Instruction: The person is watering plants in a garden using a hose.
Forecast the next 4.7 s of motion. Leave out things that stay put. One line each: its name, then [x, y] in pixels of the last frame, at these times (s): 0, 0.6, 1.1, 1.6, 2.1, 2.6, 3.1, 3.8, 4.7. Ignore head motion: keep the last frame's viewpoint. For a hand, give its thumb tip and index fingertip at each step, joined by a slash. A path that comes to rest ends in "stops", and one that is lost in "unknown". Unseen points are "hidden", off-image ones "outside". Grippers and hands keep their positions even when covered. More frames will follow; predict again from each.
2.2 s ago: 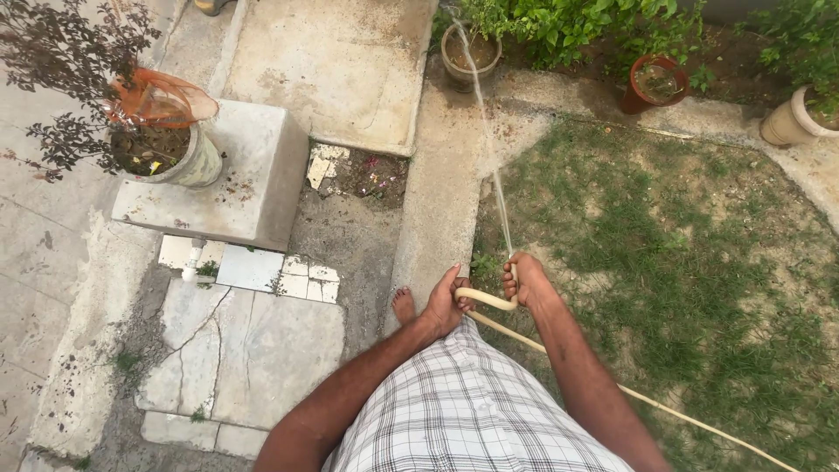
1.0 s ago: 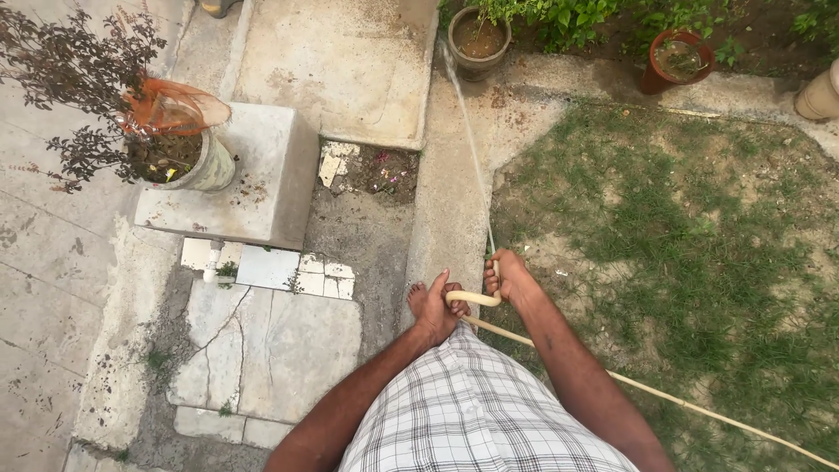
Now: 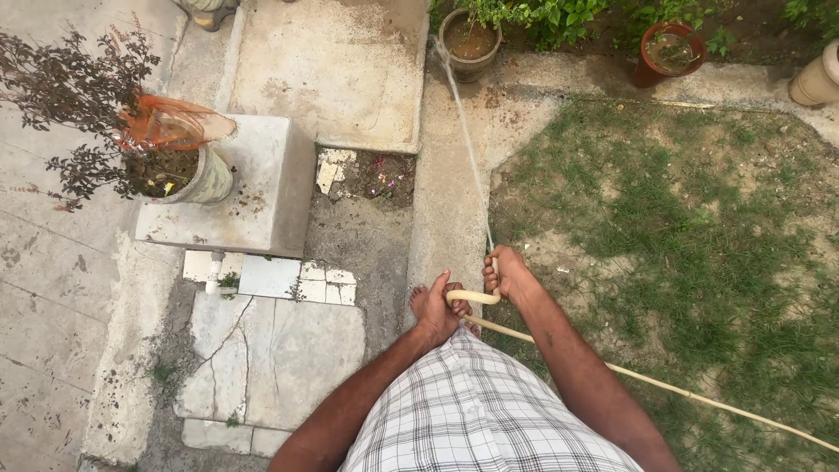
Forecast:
cream garden hose: [477, 296] [476, 297] [482, 295] [484, 294] [486, 297] [488, 296] [490, 300] [496, 299] [504, 303]
left hand: [445, 270]/[451, 299] [446, 269]/[451, 301] [450, 267]/[454, 297] [449, 263]/[452, 293] [451, 262]/[453, 294] [452, 258]/[452, 290] [457, 261]/[456, 292] [465, 257]/[463, 290] [473, 251]/[472, 285]
right hand: [491, 255]/[491, 261] [491, 254]/[490, 261] [501, 246]/[500, 253] [512, 243]/[510, 251] [512, 256]/[510, 263] [523, 253]/[520, 260] [530, 258]/[527, 264] [528, 265]/[525, 270] [543, 275]/[540, 280]

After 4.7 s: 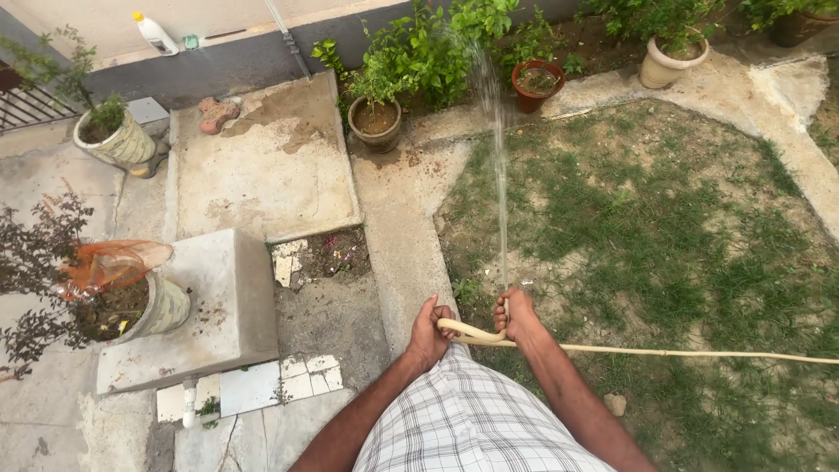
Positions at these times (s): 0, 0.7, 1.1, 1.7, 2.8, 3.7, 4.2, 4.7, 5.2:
cream garden hose: [477, 333] [478, 330] [466, 325] stops
left hand: [432, 295]/[441, 326] [437, 289]/[440, 320] [428, 284]/[431, 316] [421, 283]/[422, 312] [430, 277]/[435, 306] [425, 279]/[430, 308] [427, 281]/[432, 309] stops
right hand: [503, 295]/[502, 300] [510, 289]/[508, 295] [496, 280]/[492, 286] [494, 276]/[491, 282] [485, 287]/[483, 293] [476, 289]/[477, 295] [477, 294]/[478, 300] stops

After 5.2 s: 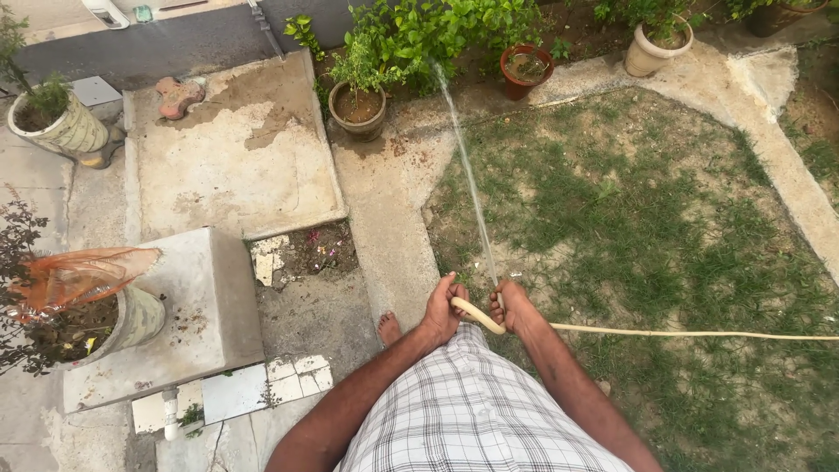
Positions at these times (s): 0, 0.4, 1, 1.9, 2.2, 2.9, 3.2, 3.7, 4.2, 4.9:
right hand: [495, 288]/[496, 296] [493, 290]/[494, 298] [493, 289]/[492, 297] [501, 281]/[501, 289] [500, 277]/[500, 283] [502, 265]/[502, 271] [498, 267]/[497, 274] [494, 267]/[493, 274] [497, 260]/[497, 267] [499, 254]/[498, 260]

